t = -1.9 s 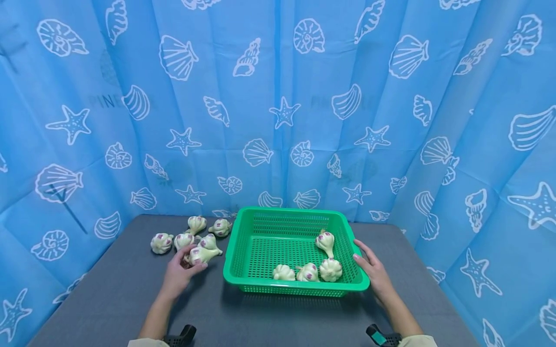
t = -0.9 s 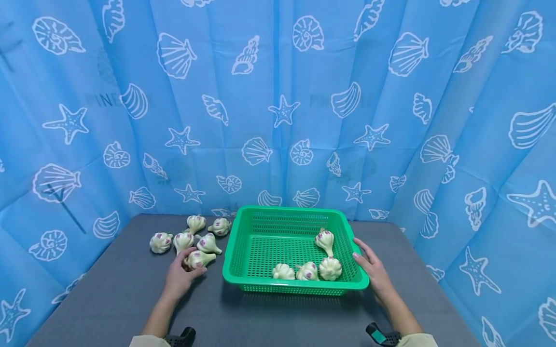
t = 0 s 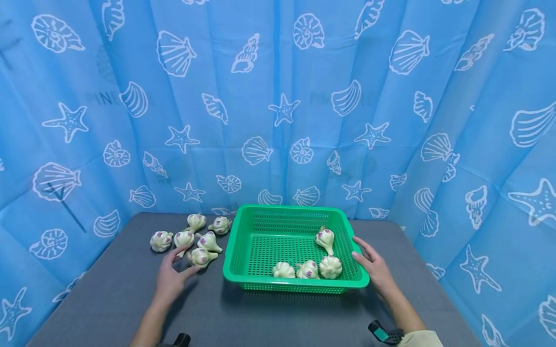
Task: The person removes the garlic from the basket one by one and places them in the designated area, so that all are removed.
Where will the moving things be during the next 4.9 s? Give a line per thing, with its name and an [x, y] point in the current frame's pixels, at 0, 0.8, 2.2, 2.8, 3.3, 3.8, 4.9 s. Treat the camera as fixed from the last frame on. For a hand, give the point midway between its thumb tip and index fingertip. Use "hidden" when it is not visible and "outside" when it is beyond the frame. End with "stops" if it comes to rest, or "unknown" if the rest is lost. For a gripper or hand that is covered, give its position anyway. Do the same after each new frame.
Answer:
left hand: [197, 256] [216, 233] [284, 238] [289, 246] [295, 257] [295, 266] [285, 266]

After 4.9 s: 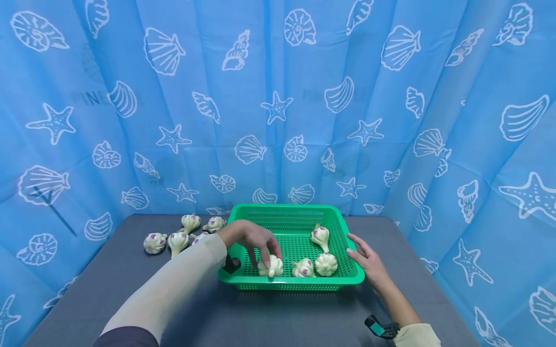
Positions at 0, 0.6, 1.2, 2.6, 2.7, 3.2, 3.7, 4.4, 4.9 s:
white garlic bulb: [271, 266] [264, 257] [250, 246] [175, 241] [173, 244] [165, 256] [162, 261] stops
left hand: [281, 265] [277, 260] [263, 248] [185, 237] [182, 240] [174, 251] [172, 257] stops

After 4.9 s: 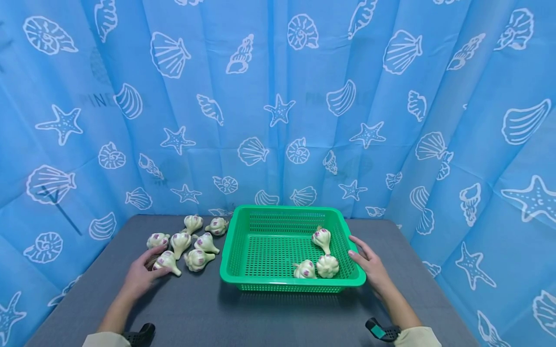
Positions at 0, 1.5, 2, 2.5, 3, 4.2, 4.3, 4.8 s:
white garlic bulb: [304, 270] [304, 270] [304, 270] [304, 270] [304, 270] [304, 270] [305, 270] [290, 270]
left hand: [173, 256] [221, 234] [261, 243] [283, 245] [295, 249] [318, 265] [317, 267] [301, 271]

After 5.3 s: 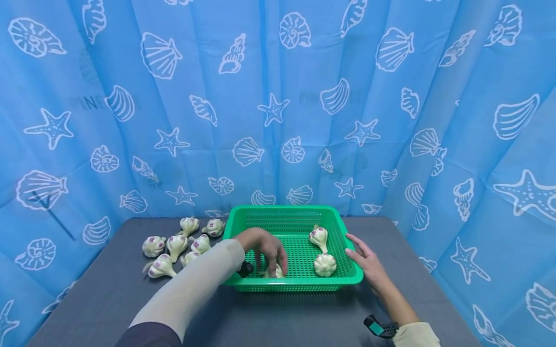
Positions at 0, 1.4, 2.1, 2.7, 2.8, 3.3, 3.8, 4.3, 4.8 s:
white garlic bulb: [274, 272] [268, 247] [224, 225] [175, 235] [170, 239] [138, 246] [132, 262] [129, 266] [129, 271]
left hand: [285, 275] [277, 251] [233, 226] [184, 232] [177, 234] [148, 244] [139, 257] [137, 259] [137, 261]

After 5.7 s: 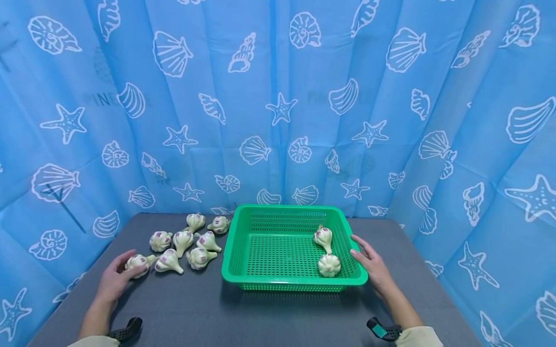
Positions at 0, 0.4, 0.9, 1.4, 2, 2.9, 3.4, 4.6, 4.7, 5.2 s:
left hand: [144, 257] [142, 256] [135, 250] [157, 220] [222, 221] [290, 227] [320, 233] [338, 251] [338, 253] [332, 265]

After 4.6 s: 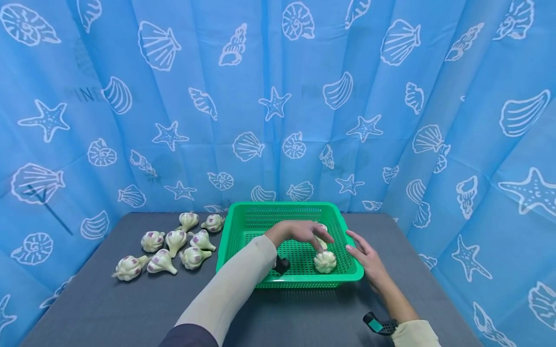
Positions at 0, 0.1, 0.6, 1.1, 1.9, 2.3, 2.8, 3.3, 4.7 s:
white garlic bulb: [325, 261] [325, 261] [320, 267] [319, 268] [310, 270] [305, 268] [307, 262] [300, 251] [211, 220]
left hand: [334, 247] [334, 250] [328, 261] [328, 265] [323, 271] [320, 274] [323, 272] [315, 261] [224, 219]

